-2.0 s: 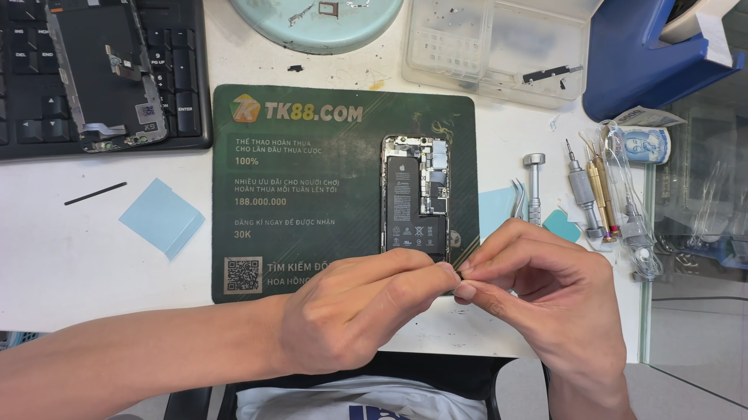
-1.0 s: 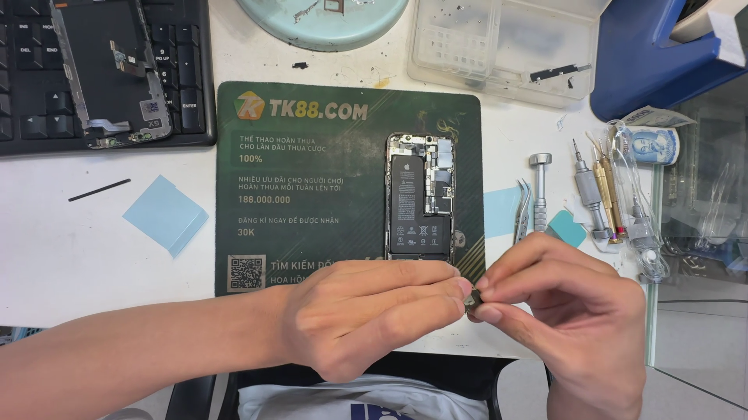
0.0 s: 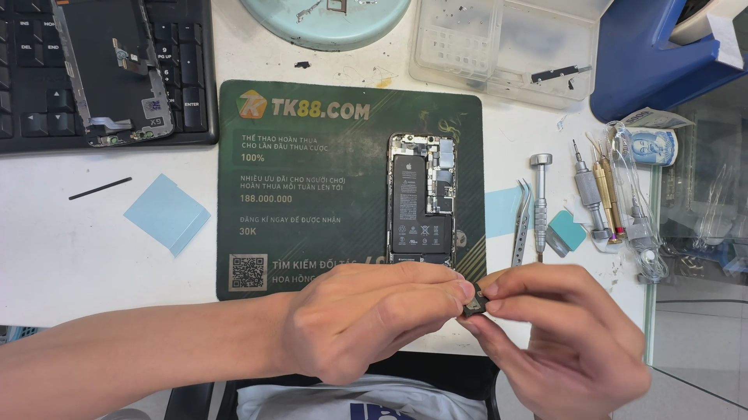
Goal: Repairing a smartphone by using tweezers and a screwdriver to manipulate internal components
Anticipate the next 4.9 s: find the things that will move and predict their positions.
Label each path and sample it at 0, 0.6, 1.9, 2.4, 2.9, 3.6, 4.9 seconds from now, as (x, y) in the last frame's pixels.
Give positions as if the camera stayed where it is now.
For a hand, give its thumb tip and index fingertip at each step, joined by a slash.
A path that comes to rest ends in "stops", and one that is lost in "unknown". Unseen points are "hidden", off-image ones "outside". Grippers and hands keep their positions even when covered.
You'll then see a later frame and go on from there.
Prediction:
small black phone speaker module: (475, 303) (465, 282) (463, 269) hidden hidden (484, 282) (475, 257)
left hand: (433, 322)/(455, 302) (435, 294)/(454, 274) (450, 273)/(455, 256) (456, 289)/(474, 257) (447, 265)/(470, 242) (467, 285)/(448, 247) (464, 270)/(470, 256)
right hand: (462, 311)/(495, 300) (472, 285)/(465, 284) (479, 270)/(485, 267) (468, 281)/(480, 275) (471, 263)/(478, 263) (498, 283)/(506, 267) (484, 262)/(491, 264)

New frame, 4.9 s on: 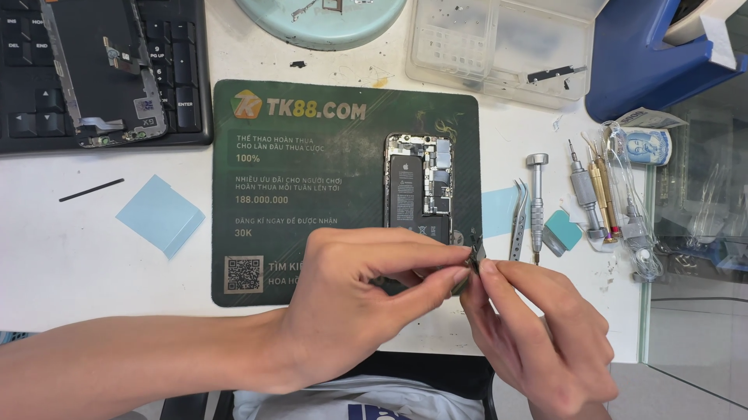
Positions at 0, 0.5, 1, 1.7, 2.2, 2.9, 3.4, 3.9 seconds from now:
small black phone speaker module: (472, 259) (466, 249) (454, 248) (451, 254) (466, 258) (477, 284) (468, 273) (456, 267)
left hand: (461, 272)/(467, 258) (453, 258)/(464, 260) (438, 260)/(442, 271) (432, 275)/(430, 276) (442, 256)/(440, 259) (464, 304)/(434, 289) (453, 307)/(447, 272) (457, 315)/(430, 289)
right hand: (480, 264)/(488, 266) (465, 261)/(475, 265) (455, 266)/(462, 268) (454, 268)/(461, 269) (478, 258)/(486, 262) (478, 282)/(493, 273) (466, 273)/(480, 268) (462, 265)/(468, 266)

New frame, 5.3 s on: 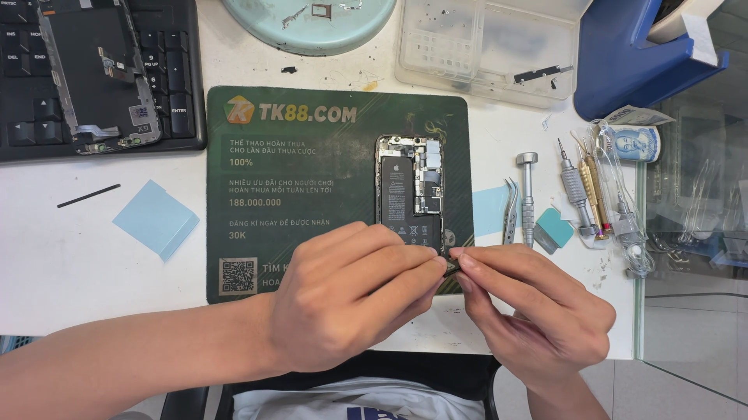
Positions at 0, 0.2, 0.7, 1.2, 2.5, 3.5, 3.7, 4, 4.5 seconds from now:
left hand: (438, 286)/(434, 265) (431, 282)/(433, 270) (433, 289)/(433, 275) (431, 292)/(433, 277) (429, 257)/(417, 268) (432, 264)/(421, 269) (431, 268)/(420, 269) (433, 275)/(427, 266) (427, 254)/(428, 259)
right hand: (460, 265)/(467, 260) (464, 260)/(465, 262) (460, 267)/(466, 265) (459, 271)/(463, 266) (449, 269)/(454, 262) (456, 272)/(460, 268) (466, 266)/(469, 266) (478, 246)/(476, 259) (459, 253)/(458, 258)

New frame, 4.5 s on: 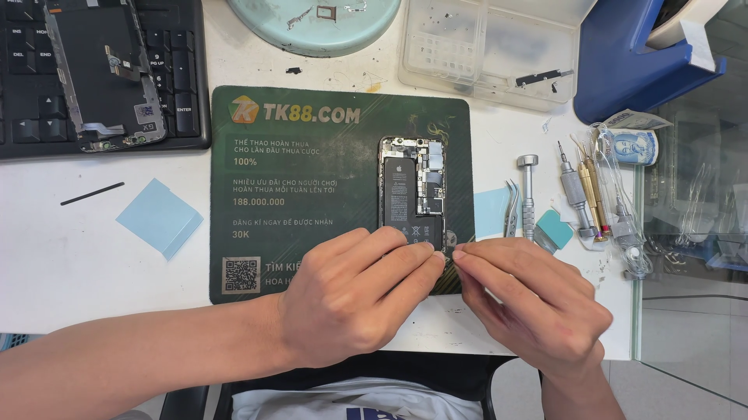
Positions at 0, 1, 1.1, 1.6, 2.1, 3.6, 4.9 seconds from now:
small black phone speaker module: hidden (454, 287) (459, 274) (443, 262) (447, 262) (426, 265) (425, 269)
left hand: (431, 254)/(431, 259) (437, 332)/(439, 301) (432, 307)/(423, 293) (404, 266)/(393, 266) (417, 273)/(419, 285) (392, 265)/(400, 261) (403, 266)/(402, 258)
right hand: (462, 253)/(460, 258) (458, 296)/(454, 285) (461, 281)/(457, 256) (452, 260)/(449, 256) (461, 259)/(458, 253) (442, 264)/(435, 254) (441, 265)/(433, 259)

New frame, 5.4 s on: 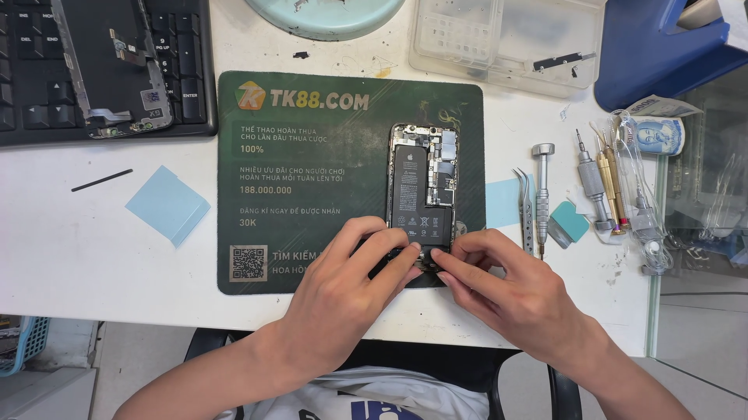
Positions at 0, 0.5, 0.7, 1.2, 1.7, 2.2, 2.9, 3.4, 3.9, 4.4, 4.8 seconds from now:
left hand: (418, 264)/(411, 248) (415, 261)/(405, 255) (415, 262)/(405, 256) (405, 260)/(411, 256) (406, 263)/(411, 256) (407, 286)/(418, 258) (408, 267)/(423, 255) (409, 276)/(421, 259) (406, 283)/(416, 262) (407, 275)/(416, 264) (406, 273)/(414, 263)
right hand: (448, 273)/(436, 252) (458, 279)/(451, 272) (456, 279)/(449, 271) (457, 270)/(442, 262) (457, 269)/(442, 258) (455, 278)/(443, 262) (451, 271)/(443, 252) (453, 263)/(434, 247) stops

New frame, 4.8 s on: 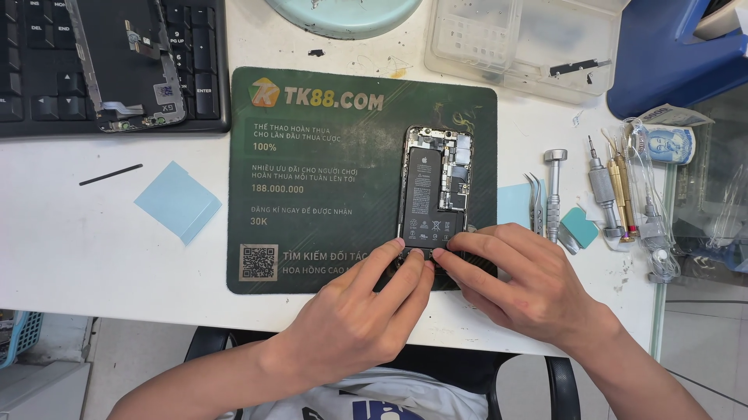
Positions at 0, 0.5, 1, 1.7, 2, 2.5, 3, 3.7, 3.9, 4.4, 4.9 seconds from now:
left hand: (416, 276)/(424, 265) (417, 275)/(426, 264) (416, 277)/(425, 264) (414, 278)/(425, 266) (417, 281)/(428, 263) (415, 279)/(425, 264) (419, 280)/(428, 263) (415, 265)/(428, 261) (419, 270)/(442, 258) (418, 274)/(432, 263) (417, 281)/(426, 263)
right hand: (458, 271)/(442, 254) (455, 269)/(441, 256) (448, 269)/(440, 257) (454, 274)/(446, 261) (452, 271)/(440, 256) (459, 259)/(443, 257) (461, 272)/(445, 256) (471, 266)/(462, 251) (488, 252)/(471, 237) (462, 263)/(442, 250) (459, 261)/(441, 252)

